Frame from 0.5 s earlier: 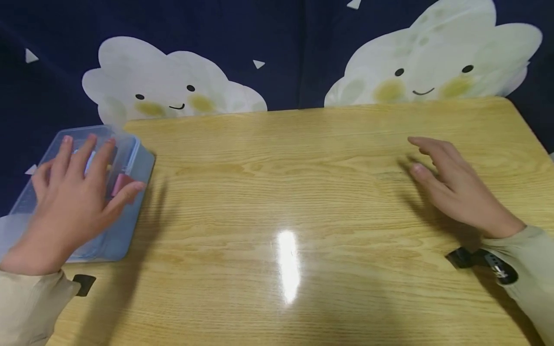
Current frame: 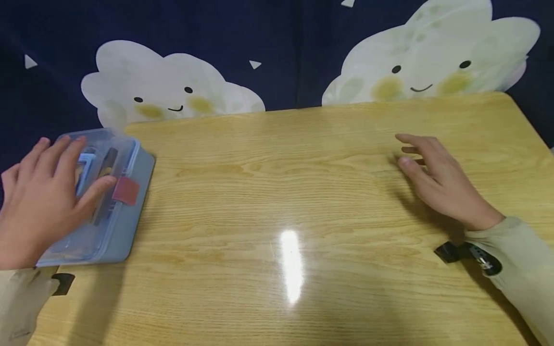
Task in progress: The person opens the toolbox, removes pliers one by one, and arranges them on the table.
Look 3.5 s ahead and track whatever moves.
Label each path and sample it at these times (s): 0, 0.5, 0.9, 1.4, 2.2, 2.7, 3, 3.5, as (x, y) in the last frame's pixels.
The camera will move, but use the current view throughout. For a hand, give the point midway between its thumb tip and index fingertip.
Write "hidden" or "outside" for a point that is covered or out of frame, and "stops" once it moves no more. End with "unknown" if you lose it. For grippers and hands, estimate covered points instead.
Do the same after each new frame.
left hand: (100, 156) (70, 155) (54, 162) (55, 165) (59, 170) (60, 170) (59, 170) (67, 167)
right hand: (400, 147) (388, 144) (367, 145) (333, 151) (258, 163) (226, 164) (206, 164) (169, 164)

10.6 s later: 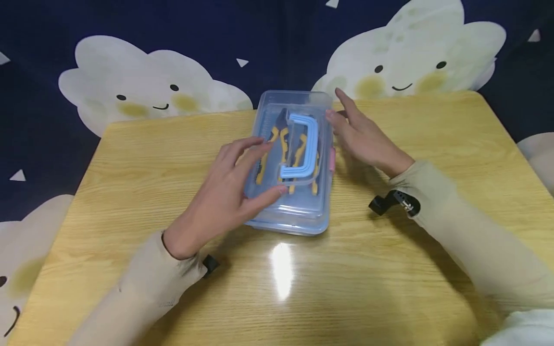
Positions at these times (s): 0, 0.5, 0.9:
left hand: (281, 168) (302, 203) (314, 208)
right hand: (332, 98) (305, 86) (305, 91)

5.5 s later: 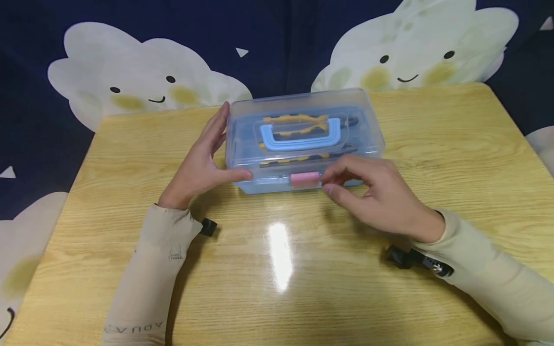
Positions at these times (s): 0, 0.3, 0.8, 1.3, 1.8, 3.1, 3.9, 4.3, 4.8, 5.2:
right hand: (329, 185) (317, 198) (307, 205) (312, 198) (315, 193) (314, 186) stops

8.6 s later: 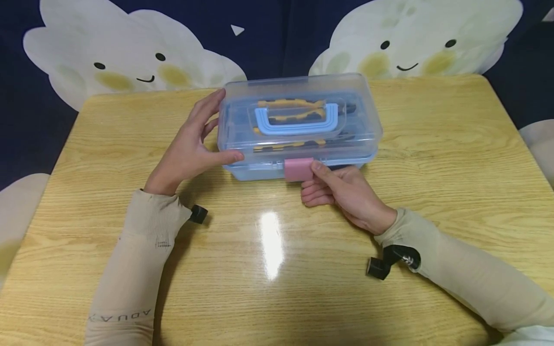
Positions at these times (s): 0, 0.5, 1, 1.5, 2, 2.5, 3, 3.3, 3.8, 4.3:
right hand: (310, 174) (308, 175) (309, 177) (310, 178) (311, 178) (311, 180) (311, 180) (311, 181) (313, 181) (337, 172)

